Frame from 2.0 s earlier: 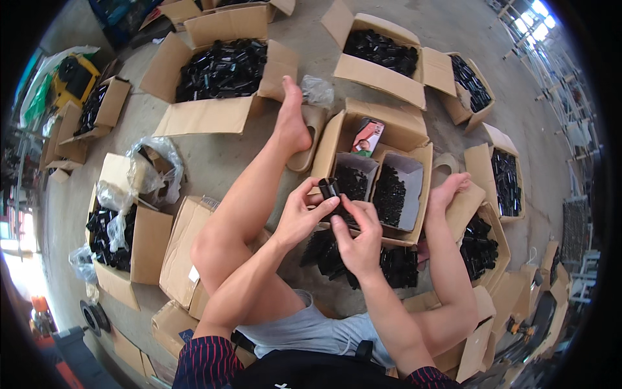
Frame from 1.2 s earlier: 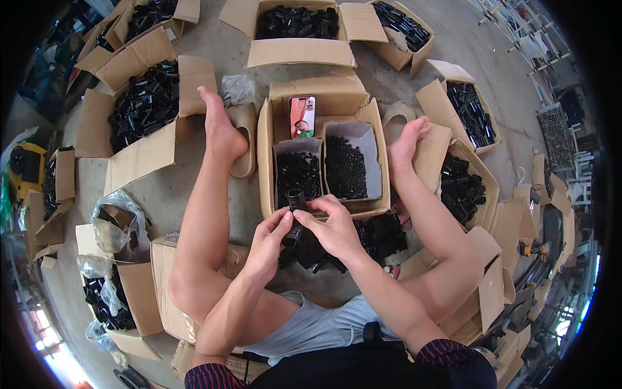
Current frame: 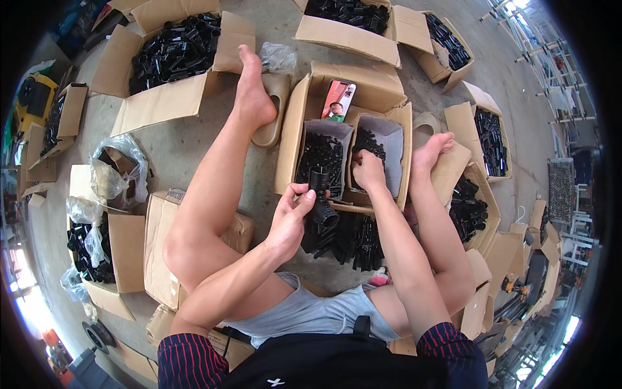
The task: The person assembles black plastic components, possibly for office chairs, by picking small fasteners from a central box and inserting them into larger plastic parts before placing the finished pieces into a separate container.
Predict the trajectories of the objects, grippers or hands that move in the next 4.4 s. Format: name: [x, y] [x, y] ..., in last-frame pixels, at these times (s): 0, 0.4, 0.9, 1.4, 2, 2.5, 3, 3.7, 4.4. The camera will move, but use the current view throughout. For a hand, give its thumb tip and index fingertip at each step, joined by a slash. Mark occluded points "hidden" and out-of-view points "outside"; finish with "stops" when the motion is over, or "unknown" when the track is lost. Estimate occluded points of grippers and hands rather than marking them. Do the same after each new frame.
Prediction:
black metal pipe joint: [322, 197] [321, 191] [314, 184] [315, 184] [315, 183] [311, 183] [311, 181] [322, 175] [310, 176]
small black nut: hidden [340, 184] [321, 189] [325, 187] hidden hidden hidden hidden hidden
left hand: [312, 192]/[311, 189] [312, 193]/[305, 186] [311, 194]/[302, 187] [311, 194]/[301, 187] [313, 195]/[302, 187] [309, 193]/[299, 187] [308, 193]/[298, 187] [319, 186]/[306, 179] [310, 187]/[300, 180]
right hand: [357, 160]/[356, 158] [346, 184]/[346, 176] [323, 194]/[327, 189] [321, 189]/[327, 190] [324, 193]/[329, 189] [321, 192]/[325, 189] [319, 189]/[324, 189] [329, 180]/[333, 180] [321, 187]/[324, 180]

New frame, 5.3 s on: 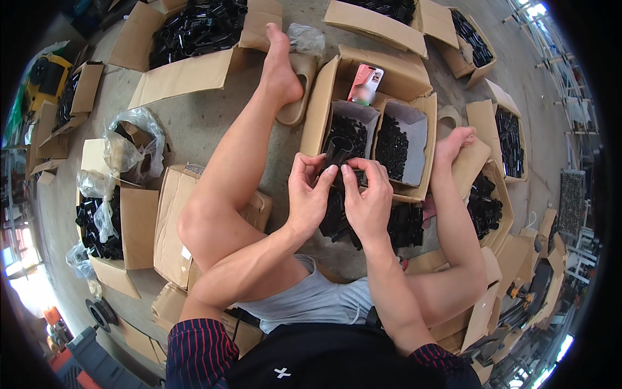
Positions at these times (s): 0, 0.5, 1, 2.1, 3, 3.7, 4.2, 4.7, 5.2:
black metal pipe joint: [336, 158] [338, 158] [340, 159] [341, 160] [369, 184] [365, 183] [278, 140] [301, 150] [321, 153]
left hand: [334, 168]/[323, 162] [334, 169]/[323, 163] [336, 170]/[326, 163] [336, 170]/[326, 164] [360, 208]/[362, 193] [356, 209]/[354, 192] [262, 162]/[260, 139] [283, 170]/[281, 146] [298, 172]/[297, 150]
right hand: [347, 167]/[352, 166] [346, 168]/[350, 165] [346, 170]/[352, 165] [347, 169]/[352, 167] [388, 171]/[378, 174] [393, 168]/[378, 171] [344, 122]/[345, 118] [336, 122]/[338, 116] [371, 125]/[368, 119]

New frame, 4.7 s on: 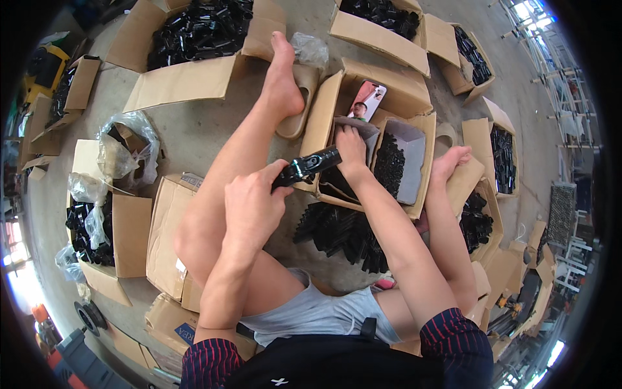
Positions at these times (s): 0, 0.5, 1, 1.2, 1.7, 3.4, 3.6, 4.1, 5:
black metal pipe joint: [305, 168] [325, 173] [329, 181] [326, 184] [329, 185] [330, 145] [328, 146] [330, 144] [326, 148]
small black bolt: hidden [371, 155] [332, 177] [325, 178] [327, 177] hidden hidden hidden hidden
left hand: [286, 188]/[285, 163] [301, 191]/[301, 169] [318, 191]/[320, 157] [315, 194]/[316, 154] [319, 194]/[319, 166] [321, 169]/[316, 158] [321, 171]/[315, 159] [322, 171]/[313, 159] [321, 179]/[312, 164]
right hand: [335, 136]/[338, 131] [373, 145]/[371, 138] [342, 185]/[339, 177] [337, 189]/[331, 180] [339, 188]/[335, 181] [337, 164]/[338, 157] [338, 165]/[341, 158] [338, 165]/[342, 162] [330, 167]/[339, 171]

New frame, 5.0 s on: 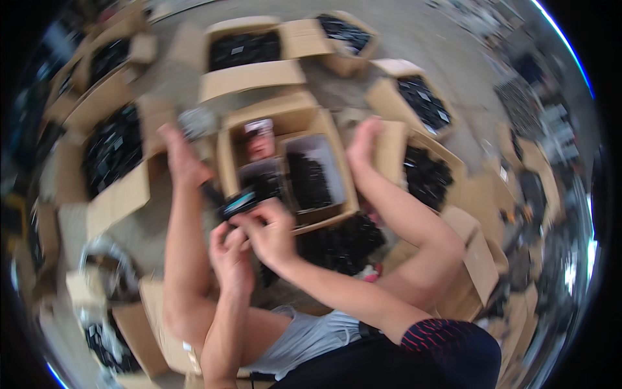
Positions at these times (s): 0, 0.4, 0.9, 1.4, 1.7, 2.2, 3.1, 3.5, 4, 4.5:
black metal pipe joint: [229, 204] [229, 208] [233, 208] [230, 209] [232, 209] [232, 204] [239, 210] [246, 212] [357, 202] hidden
left hand: [239, 230]/[229, 221] [234, 233]/[224, 224] [236, 235]/[227, 225] [234, 235]/[225, 224] [233, 233]/[227, 223] [233, 230]/[233, 218] [242, 234]/[232, 225] [250, 238]/[238, 230] [282, 244]/[273, 224] [246, 226]/[250, 230]
right hand: [238, 218]/[248, 216] [244, 222]/[249, 218] [248, 224]/[251, 218] [244, 222]/[248, 218] [246, 223]/[249, 218] [250, 224]/[254, 218] [256, 225]/[259, 222] [259, 228]/[265, 216] [382, 206]/[373, 204] [383, 220]/[380, 221]

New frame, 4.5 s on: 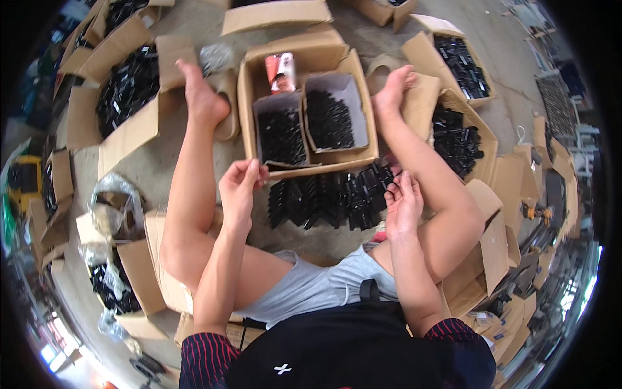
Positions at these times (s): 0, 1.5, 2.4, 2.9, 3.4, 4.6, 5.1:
black metal pipe joint: hidden [337, 190] [331, 187] [326, 190] [318, 188] [326, 222] [319, 205]
left hand: [263, 159]/[268, 164] [329, 210]/[325, 190] [323, 204]/[328, 191] [311, 208]/[326, 191] [315, 211]/[323, 194] [309, 235]/[323, 209] [315, 222]/[312, 196]
right hand: [410, 176]/[406, 177] [343, 191]/[353, 191] [341, 185]/[339, 170] [328, 190]/[333, 181] [326, 188]/[335, 180] [293, 123]/[291, 122] [290, 125]/[288, 118]

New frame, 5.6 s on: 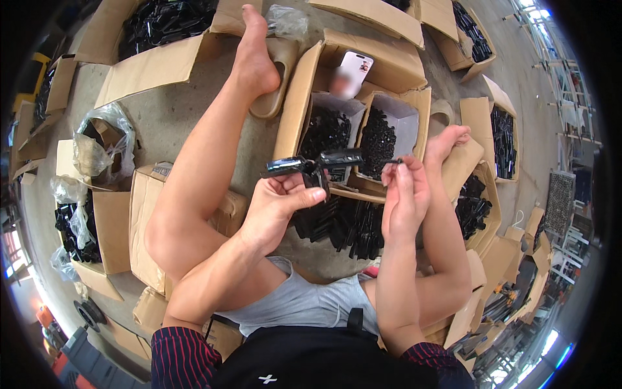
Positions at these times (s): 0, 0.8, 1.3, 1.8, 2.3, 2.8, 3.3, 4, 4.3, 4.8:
black metal pipe joint: [316, 168] [323, 177] [332, 180] [329, 182] [331, 202] [332, 203] [338, 206] [332, 208] [326, 187] [329, 177]
small black bolt: [395, 161] [336, 185] hidden hidden hidden hidden hidden hidden hidden hidden
left hand: [323, 196]/[321, 172] [325, 206]/[323, 176] [331, 210]/[327, 176] [334, 209]/[332, 176] [340, 227]/[333, 187] [339, 232]/[332, 188] [340, 231]/[339, 191] [338, 235]/[336, 193] [331, 212]/[327, 182] [316, 182]/[325, 171]
right hand: [394, 167]/[394, 157] [338, 190]/[341, 179] [344, 192]/[346, 178] [346, 194]/[350, 177] [351, 216]/[354, 199] [351, 218]/[356, 199] [351, 224]/[357, 204] [350, 225]/[357, 203] [327, 213]/[342, 199] [328, 179]/[327, 171]

